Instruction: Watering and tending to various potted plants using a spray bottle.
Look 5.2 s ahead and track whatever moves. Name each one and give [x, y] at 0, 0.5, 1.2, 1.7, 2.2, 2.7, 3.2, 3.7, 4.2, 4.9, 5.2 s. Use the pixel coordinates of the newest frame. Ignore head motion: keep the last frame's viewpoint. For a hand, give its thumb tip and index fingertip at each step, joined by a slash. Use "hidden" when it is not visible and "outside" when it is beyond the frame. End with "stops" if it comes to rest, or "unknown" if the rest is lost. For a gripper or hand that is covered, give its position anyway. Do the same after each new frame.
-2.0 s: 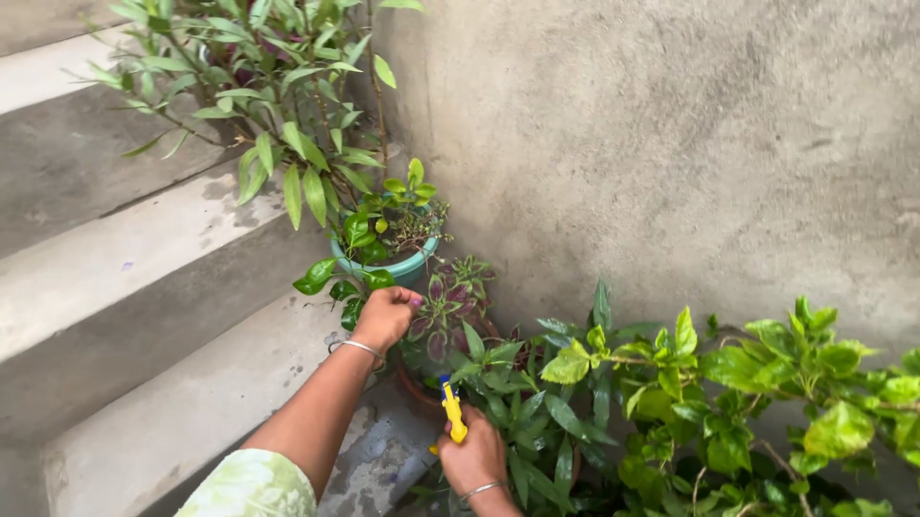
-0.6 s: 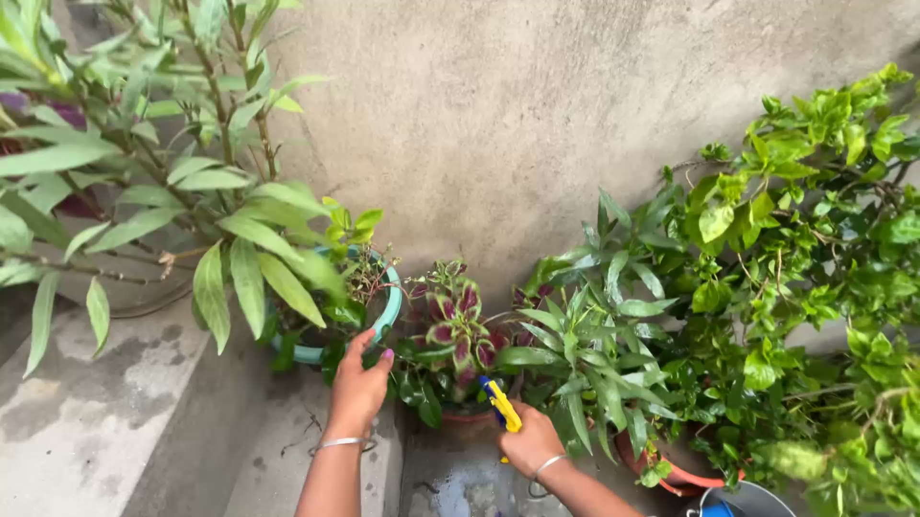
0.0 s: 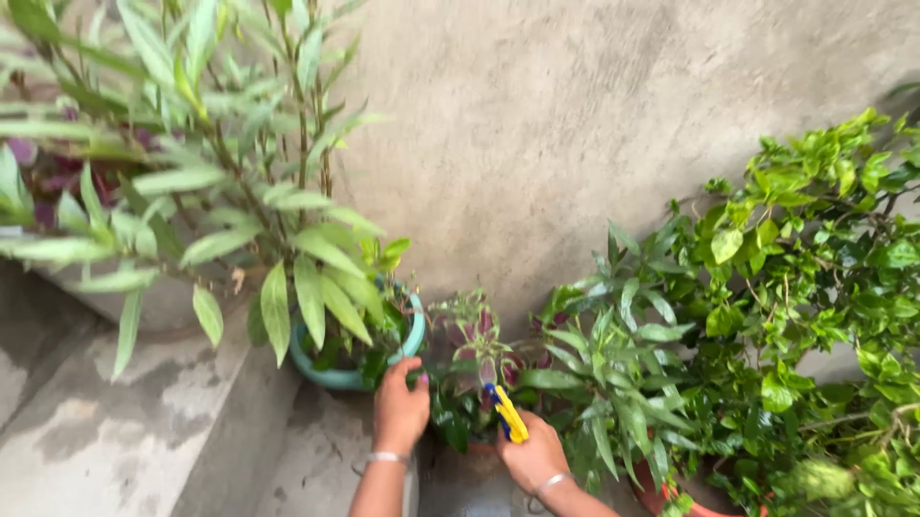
clear spray bottle with yellow and blue trigger head: [510, 416] [516, 405] [534, 460] [511, 429] [510, 401] [426, 422] [340, 420] [374, 411] [338, 405] [371, 395] [390, 398]
left hand: [424, 376]/[416, 360] [426, 375]/[423, 363] [432, 381]/[432, 370] [422, 379]/[425, 366] [422, 374]/[425, 362] [418, 441]/[429, 404] [364, 436]/[361, 401] [396, 419]/[387, 383] [364, 402]/[362, 386] [403, 400]/[391, 384] [419, 398]/[406, 383]
right hand: [503, 439]/[504, 426] [509, 429]/[511, 417] [529, 488]/[541, 479] [509, 451]/[510, 426] [500, 423]/[498, 410] [404, 436]/[421, 417] [367, 479]/[388, 390] [487, 395]/[507, 347] [400, 443]/[405, 385] [532, 360]/[526, 363] [529, 352]/[523, 350]

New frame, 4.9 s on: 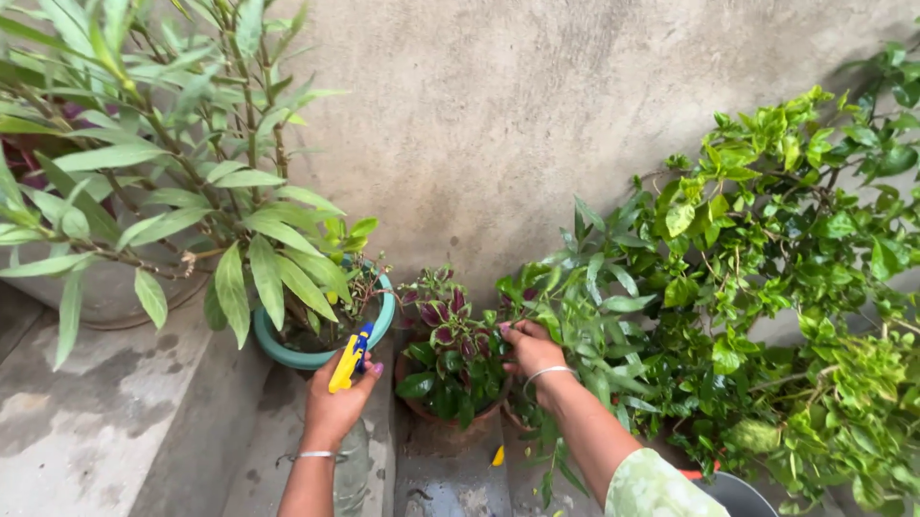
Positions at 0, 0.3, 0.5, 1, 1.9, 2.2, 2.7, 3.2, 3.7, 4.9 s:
clear spray bottle with yellow and blue trigger head: [346, 365] [365, 368] [377, 375] [374, 369] [381, 381] [243, 355] outside outside outside [28, 311]
left hand: [378, 369]/[367, 355] [394, 366]/[381, 353] [404, 374]/[387, 371] [398, 369]/[376, 367] [401, 378]/[380, 379] [259, 338]/[247, 337] outside outside [20, 312]/outside [75, 303]/[44, 309]
right hand: [505, 329]/[499, 332] [502, 321]/[496, 320] [501, 320]/[494, 319] [500, 321]/[489, 320] [481, 340]/[476, 340] [429, 359]/[436, 357] [87, 173]/[89, 43] [212, 122]/[234, 53] [232, 115]/[239, 77] [258, 129]/[259, 93]

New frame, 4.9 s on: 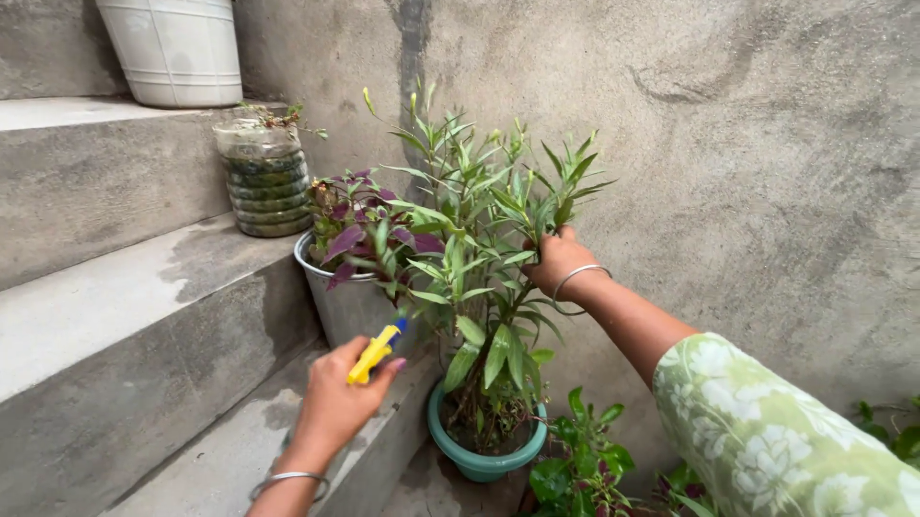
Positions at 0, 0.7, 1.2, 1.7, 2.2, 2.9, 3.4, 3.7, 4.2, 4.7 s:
clear spray bottle with yellow and blue trigger head: [372, 358] [354, 353] [351, 387] [366, 377] [359, 370] [348, 359] [369, 334] [357, 333] [351, 328] [345, 336]
left hand: [399, 361]/[377, 359] [390, 358]/[369, 349] [380, 403]/[372, 385] [393, 396]/[374, 378] [391, 386]/[368, 369] [380, 368]/[356, 359] [406, 339]/[387, 327] [400, 347]/[380, 331] [393, 344]/[375, 326] [387, 346]/[371, 337]
right hand: [525, 272]/[530, 248] [540, 268]/[543, 243] [548, 268]/[552, 245] [546, 269]/[545, 246] [540, 270]/[541, 242] [537, 269]/[541, 239] [536, 262]/[535, 231] [542, 264]/[540, 229] [542, 265]/[545, 230] [545, 271]/[546, 236]

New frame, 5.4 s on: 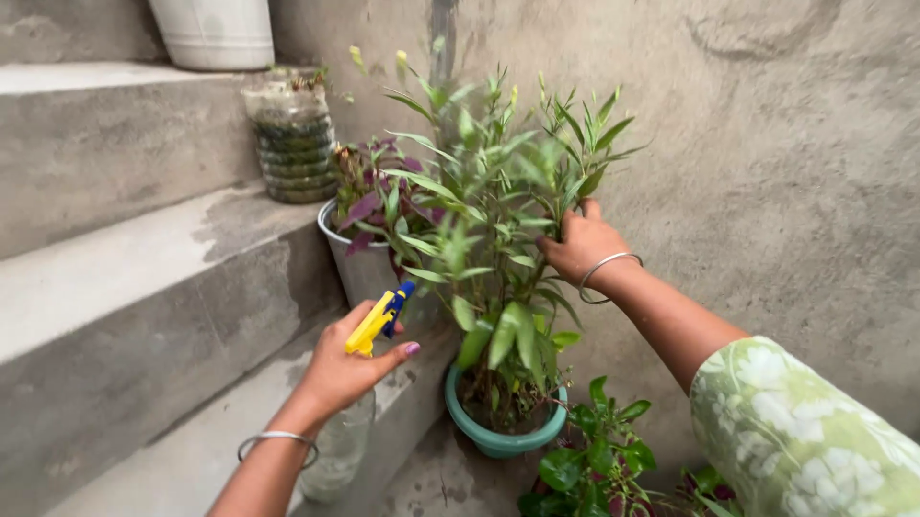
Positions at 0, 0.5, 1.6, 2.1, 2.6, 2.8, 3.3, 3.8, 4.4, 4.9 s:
clear spray bottle with yellow and blue trigger head: [372, 325] [387, 385] [348, 292] [277, 206] [317, 195] [319, 190] [316, 210] [341, 105] [418, 227] [416, 228]
left hand: [413, 340]/[391, 329] [410, 390]/[412, 371] [355, 305]/[355, 293] [299, 216]/[283, 206] [320, 206]/[319, 198] [329, 204]/[323, 191] [322, 219]/[324, 214] [374, 95]/[335, 105] [381, 195]/[358, 207] [366, 242]/[362, 249]
right hand: [544, 244]/[565, 223] [555, 260]/[558, 231] [536, 257]/[557, 256] [545, 266]/[540, 255] [445, 110]/[432, 113] [394, 194]/[383, 167] [423, 244]/[418, 236] [331, 171]/[330, 136] [395, 227]/[401, 234] [403, 237]/[402, 237]

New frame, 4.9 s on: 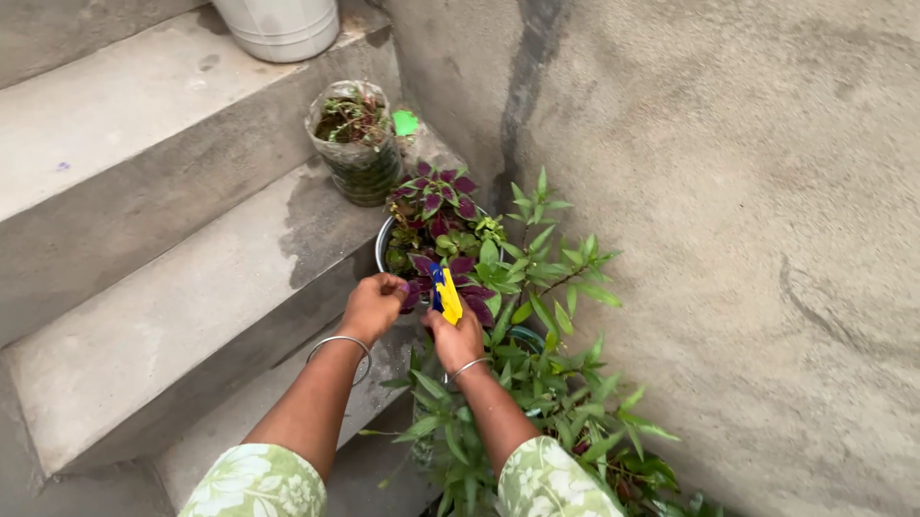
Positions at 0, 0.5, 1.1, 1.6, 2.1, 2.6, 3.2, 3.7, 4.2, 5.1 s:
clear spray bottle with yellow and blue trigger head: [447, 299] [461, 313] [471, 316] [479, 320] [465, 313] [399, 171] [384, 135] [401, 32] outside outside
left hand: [405, 289]/[404, 287] [429, 270]/[423, 263] [414, 275]/[414, 276] [407, 264]/[408, 267] [405, 259]/[411, 263] [336, 164]/[341, 158] outside outside outside outside
right hand: [428, 315]/[434, 300] [448, 328]/[464, 306] [452, 333]/[469, 316] [458, 341]/[473, 323] [441, 331]/[458, 321] [362, 195]/[391, 182] [361, 156]/[397, 160] [366, 42]/[394, 51] outside outside

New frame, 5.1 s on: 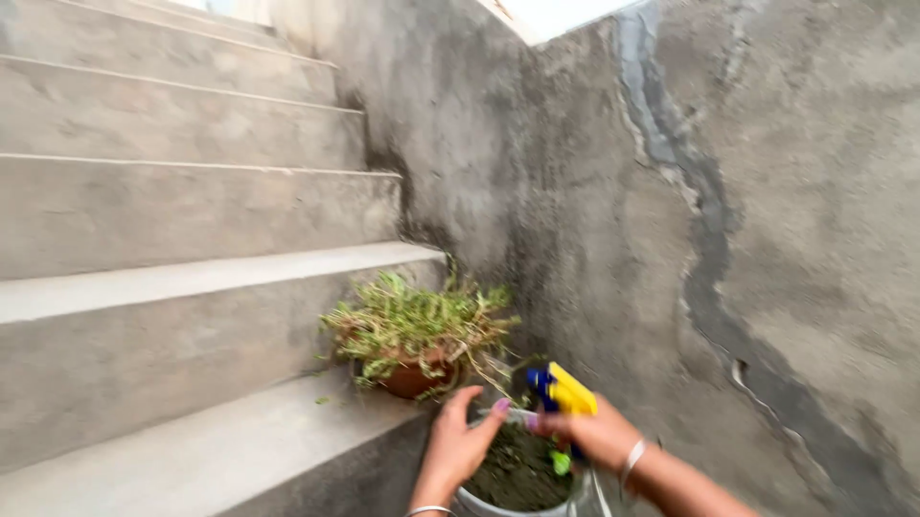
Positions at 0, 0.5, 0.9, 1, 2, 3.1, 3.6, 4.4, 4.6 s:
clear spray bottle with yellow and blue trigger head: [566, 395] [500, 386] [497, 392] [493, 389] [514, 405] [532, 385] [516, 390] outside outside
left hand: [505, 411]/[468, 384] [541, 417]/[513, 383] [532, 406]/[500, 384] [530, 404]/[506, 381] [544, 416]/[536, 395] [579, 403]/[549, 364] [570, 402]/[531, 369] outside outside
right hand: [537, 419]/[550, 424] [441, 305]/[454, 312] [447, 299]/[468, 306] [445, 298]/[463, 309] [461, 312]/[471, 316] [461, 312]/[475, 312] [436, 320]/[449, 325] [549, 442]/[573, 449] [585, 469]/[596, 471]

